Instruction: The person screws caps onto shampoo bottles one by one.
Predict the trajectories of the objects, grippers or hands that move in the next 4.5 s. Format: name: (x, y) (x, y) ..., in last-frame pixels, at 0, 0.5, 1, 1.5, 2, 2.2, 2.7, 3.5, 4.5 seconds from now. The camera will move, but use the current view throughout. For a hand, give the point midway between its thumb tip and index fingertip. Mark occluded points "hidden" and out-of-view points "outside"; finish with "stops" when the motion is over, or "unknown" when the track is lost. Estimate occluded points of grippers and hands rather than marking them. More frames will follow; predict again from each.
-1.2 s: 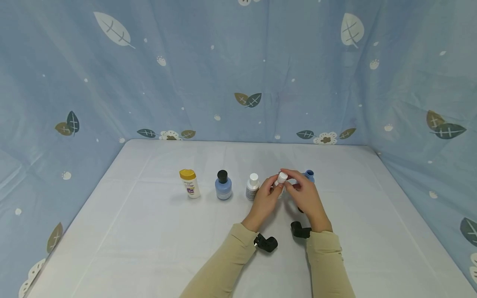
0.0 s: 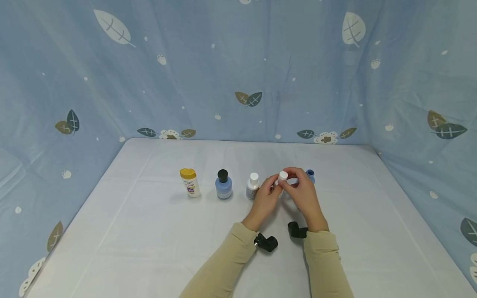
left hand: (281, 180) (282, 180) (282, 181) (283, 182) (283, 182) (282, 181) (283, 179) (289, 174) (316, 170)
right hand: (281, 176) (281, 176) (280, 177) (280, 177) (279, 177) (279, 175) (293, 167) (304, 177) (303, 204)

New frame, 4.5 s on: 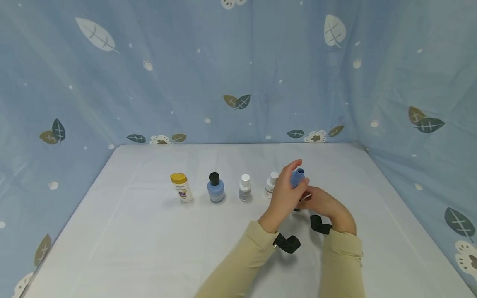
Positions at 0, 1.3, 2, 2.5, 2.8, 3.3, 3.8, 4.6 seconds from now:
black bottle cap: (297, 207) (309, 190) (308, 170) (303, 172) stops
left hand: (305, 169) (299, 174) (300, 178) stops
right hand: (295, 202) (309, 185) (311, 167) (302, 169) (300, 172) stops

